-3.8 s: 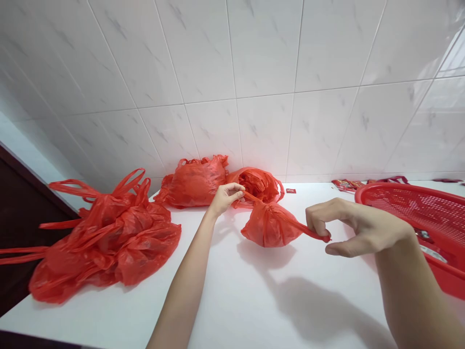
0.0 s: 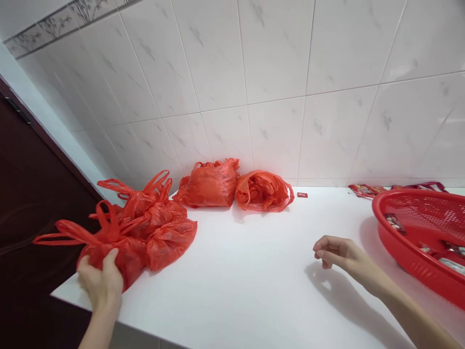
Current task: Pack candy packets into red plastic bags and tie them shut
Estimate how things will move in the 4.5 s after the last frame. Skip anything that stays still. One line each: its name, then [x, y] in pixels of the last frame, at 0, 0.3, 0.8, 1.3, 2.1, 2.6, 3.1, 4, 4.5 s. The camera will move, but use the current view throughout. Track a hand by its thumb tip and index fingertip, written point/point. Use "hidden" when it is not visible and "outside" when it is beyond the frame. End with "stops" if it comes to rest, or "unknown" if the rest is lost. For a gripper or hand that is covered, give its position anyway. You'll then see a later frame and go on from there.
red plastic bag: [115, 260] [107, 271] stops
red plastic bag: hidden hidden [262, 187] [293, 249] [290, 226] [301, 276] [294, 281] [305, 257] [290, 241]
left hand: [116, 248]/[94, 246] [208, 210]/[207, 208] [271, 194]/[269, 200] [282, 256]/[273, 247] [245, 212]/[246, 206] [261, 229]/[250, 231] [257, 224]/[248, 226] [304, 246]/[310, 257] [261, 241]/[253, 236]
right hand: [315, 250]/[316, 255] [307, 257]/[308, 261] [301, 254]/[302, 259] [311, 240]/[302, 233] [348, 230]/[348, 218] [298, 254]/[298, 252] [299, 264]/[298, 264] [319, 244]/[310, 243] [334, 233]/[332, 217]

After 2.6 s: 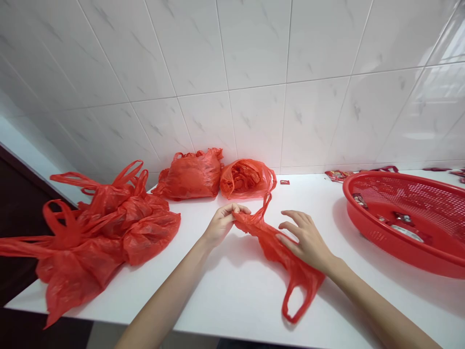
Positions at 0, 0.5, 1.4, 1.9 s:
red plastic bag: [282, 252] [276, 257] [285, 235] [273, 223]
left hand: [244, 214]/[234, 217] [241, 209]/[232, 212] [284, 226]/[290, 235] [246, 226]/[238, 222]
right hand: [280, 234]/[279, 232] [280, 242]/[279, 243] [298, 223]/[290, 223] [310, 212]/[309, 199]

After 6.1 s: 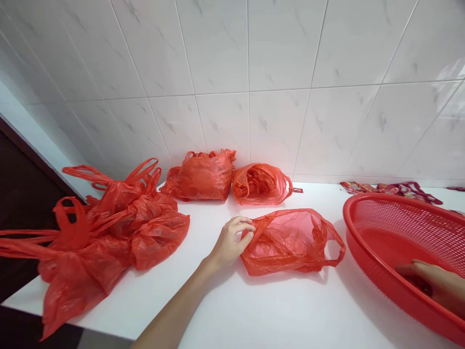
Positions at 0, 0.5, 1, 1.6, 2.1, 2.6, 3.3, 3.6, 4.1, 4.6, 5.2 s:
red plastic bag: [287, 242] [287, 243] [286, 242] [282, 242] [285, 246] [306, 260] [301, 259] [298, 253] [303, 255] [296, 248] [291, 246]
handful of candy packets: hidden hidden [415, 253] [365, 253] [338, 218] [300, 215] [290, 240] [293, 234] [296, 229] [291, 241] [282, 238]
left hand: [250, 233]/[257, 234] [251, 233]/[257, 234] [252, 231]/[257, 231] [250, 235]/[256, 227] [255, 230]/[261, 225] [276, 236]/[281, 229] [277, 249]/[282, 231] [271, 243]/[281, 233] [296, 222]/[296, 221] [271, 248]/[274, 237] [271, 235]/[275, 229]

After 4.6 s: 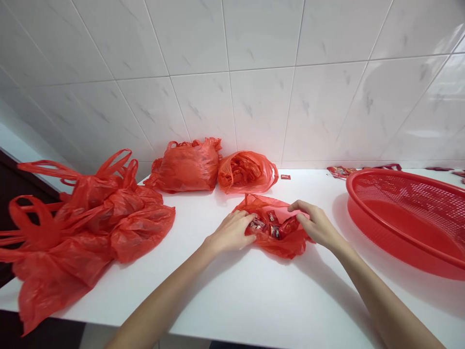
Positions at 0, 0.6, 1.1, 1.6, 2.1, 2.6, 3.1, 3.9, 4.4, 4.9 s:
red plastic bag: [278, 233] [274, 231] [279, 229] [280, 229] [286, 205] [259, 220] [251, 230] [261, 238] [262, 235] [277, 228]
handful of candy packets: [273, 227] [265, 224] [266, 220] [278, 222] hidden hidden hidden [272, 233] hidden hidden
left hand: [254, 234]/[258, 223] [254, 222]/[258, 216] [253, 221]/[261, 214] [248, 220]/[258, 210] [225, 160]/[235, 151] [218, 169]/[224, 159] [226, 213]/[242, 217] [212, 210]/[228, 218] [217, 196]/[229, 203] [273, 150]/[282, 138]
right hand: [296, 215]/[288, 212] [278, 238]/[271, 221] [269, 222]/[265, 214] [309, 239]/[297, 209] [349, 143]/[345, 137] [321, 151]/[314, 148] [264, 226]/[259, 229] [297, 216]/[299, 207] [301, 184]/[302, 194] [281, 143]/[285, 151]

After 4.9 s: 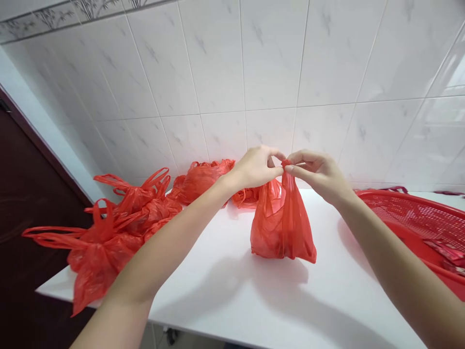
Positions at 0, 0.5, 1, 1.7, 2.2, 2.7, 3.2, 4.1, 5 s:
red plastic bag: [283, 225] [277, 217] [294, 219] [291, 223] [293, 223] [292, 226] [292, 229] [271, 227] [232, 243]
left hand: [279, 170]/[286, 162] [285, 157]/[289, 157] [275, 180]/[286, 171] [281, 182]/[277, 183] [285, 204]/[279, 200] [285, 189]/[287, 198] [282, 200]/[284, 193] unknown
right hand: [284, 166]/[288, 171] [284, 184]/[278, 177] [292, 187]/[290, 183] [283, 183]/[287, 198] [284, 199]/[278, 194] [295, 198]/[286, 188] [292, 199]/[291, 195] [309, 201]/[315, 212] [297, 187]/[296, 186]

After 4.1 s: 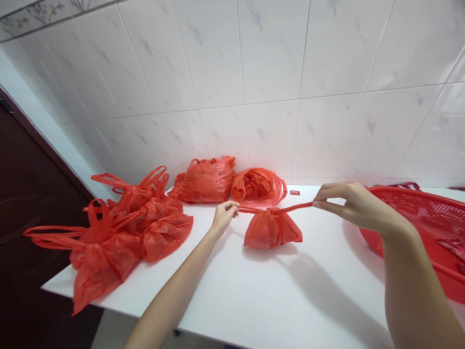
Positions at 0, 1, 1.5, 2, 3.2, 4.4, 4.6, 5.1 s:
red plastic bag: [270, 229] [228, 247] [164, 223] [127, 209] [131, 204] stops
red plastic bag: hidden hidden hidden hidden [257, 187] [289, 217] [287, 217] [276, 216]
right hand: [312, 201]/[319, 212] [298, 186]/[297, 185] [309, 182]/[310, 188] [291, 237]/[295, 241] [288, 257]/[287, 260] [305, 224]/[301, 203] [314, 214]/[304, 216] [322, 214]/[317, 218]

